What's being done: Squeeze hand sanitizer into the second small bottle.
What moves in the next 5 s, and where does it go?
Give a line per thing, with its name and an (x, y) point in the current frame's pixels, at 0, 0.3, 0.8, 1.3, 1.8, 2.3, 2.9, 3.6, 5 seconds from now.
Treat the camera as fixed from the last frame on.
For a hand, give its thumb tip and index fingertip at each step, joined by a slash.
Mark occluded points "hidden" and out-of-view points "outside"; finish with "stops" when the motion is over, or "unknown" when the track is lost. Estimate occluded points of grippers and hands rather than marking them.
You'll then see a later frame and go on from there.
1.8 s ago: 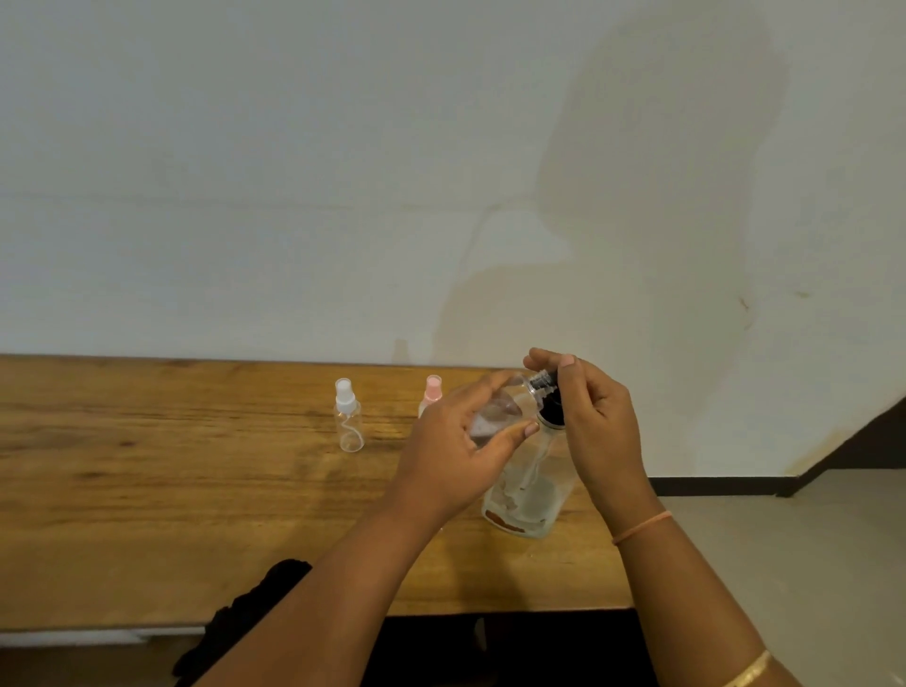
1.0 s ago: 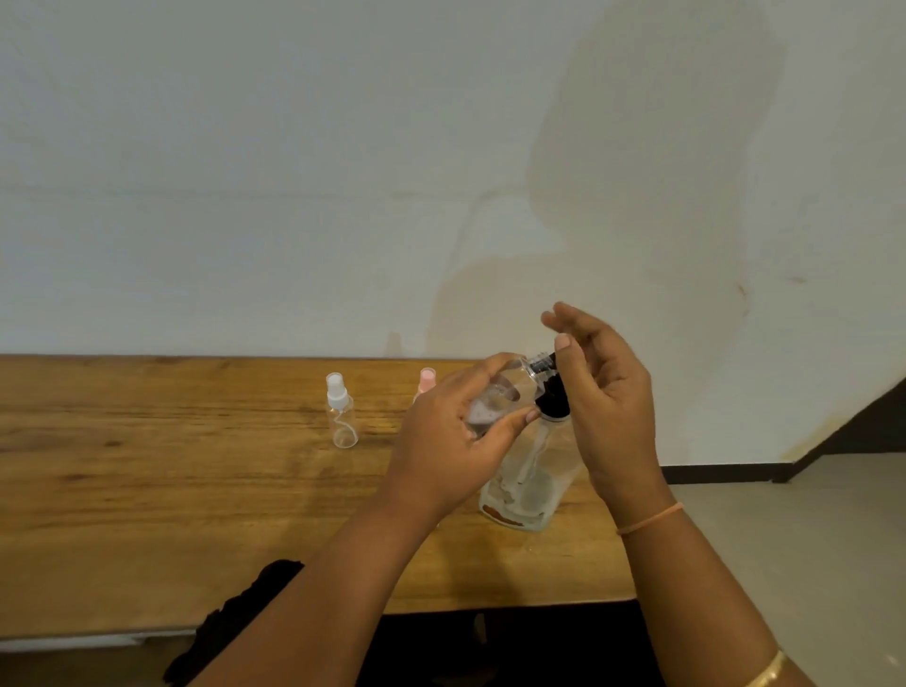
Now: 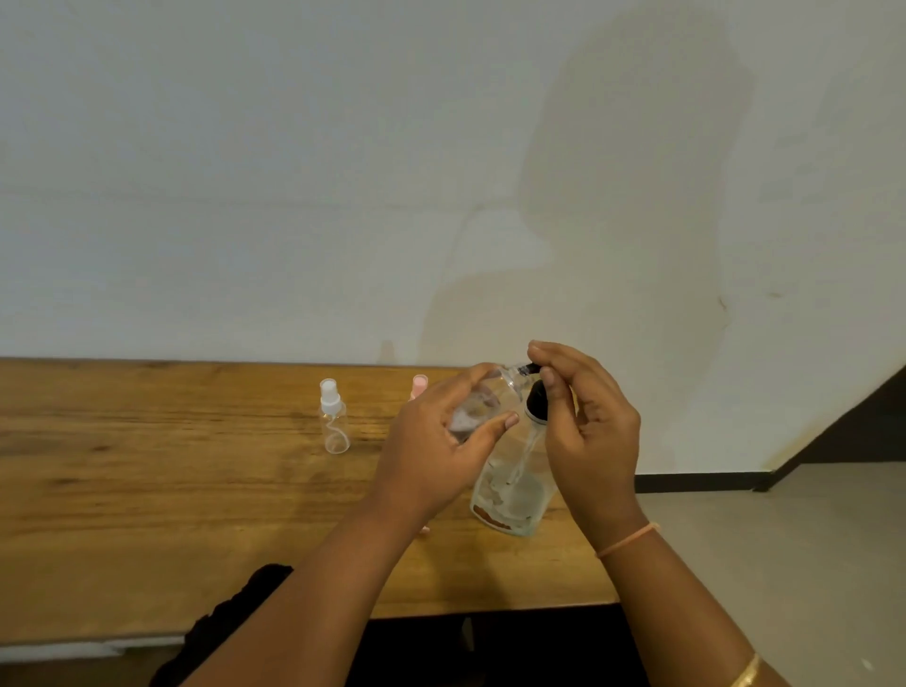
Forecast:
left hand: (526, 414)/(507, 352) (526, 412)/(508, 349) (529, 413)/(515, 357) (535, 422)/(511, 359) (528, 412)/(507, 356) (528, 407)/(509, 363) (529, 406)/(513, 360) (526, 400)/(513, 357) (527, 408)/(509, 373)
right hand: (554, 371)/(537, 345) (558, 373)/(538, 350) (558, 376)/(538, 353) (554, 380)/(538, 354) (558, 373)/(545, 343) (553, 380)/(547, 363) (567, 368)/(554, 364) (570, 355)/(551, 362) (577, 364)/(546, 360)

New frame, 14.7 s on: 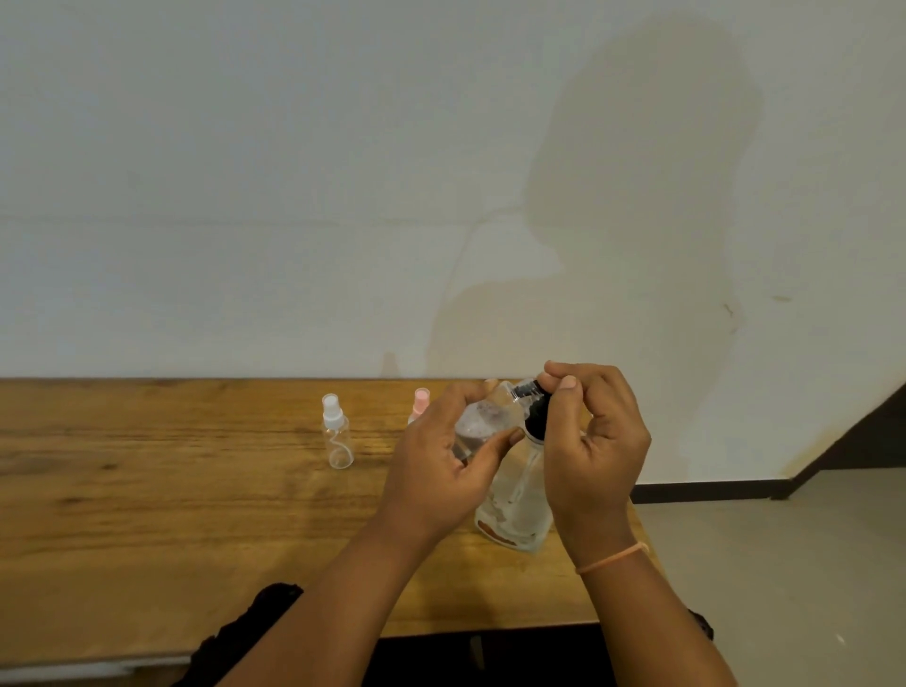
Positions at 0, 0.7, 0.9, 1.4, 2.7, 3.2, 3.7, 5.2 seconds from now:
left hand: (522, 431)/(501, 386) (517, 431)/(495, 389) (518, 437)/(498, 392) (525, 424)/(510, 366) (534, 423)/(512, 373) stops

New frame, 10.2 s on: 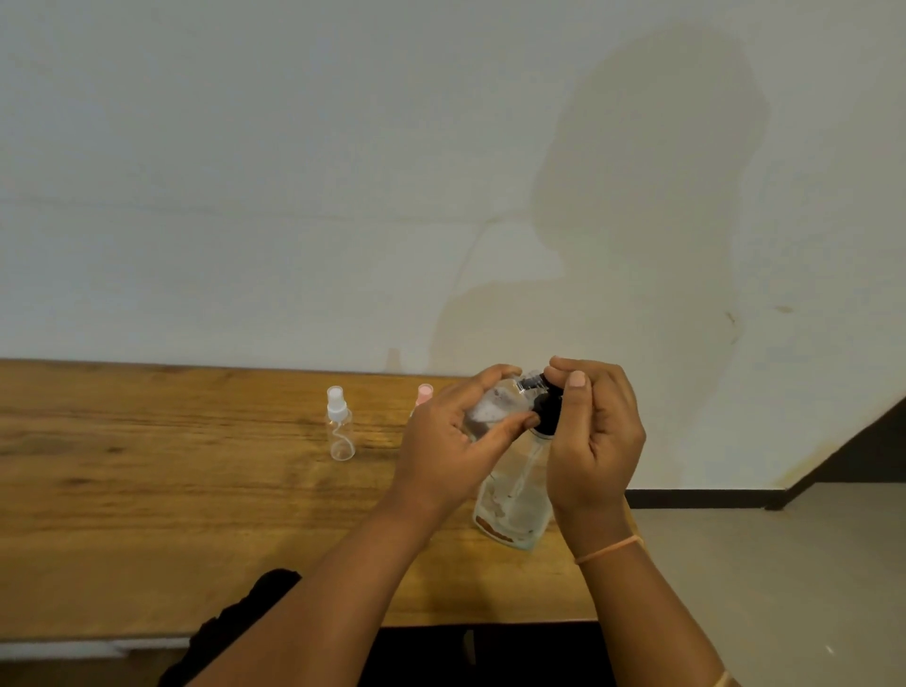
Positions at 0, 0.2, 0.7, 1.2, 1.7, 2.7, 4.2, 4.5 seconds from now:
small clear uncapped bottle: (500, 405) (500, 416) (499, 414) (502, 415) (501, 417) (504, 413) (499, 404) (429, 390)
left hand: (539, 411)/(520, 362) (536, 421)/(516, 373) (531, 418)/(516, 371) (533, 416)/(517, 370) (530, 416)/(512, 373) (531, 416)/(516, 370) (531, 416)/(515, 371) (461, 394)/(451, 360)

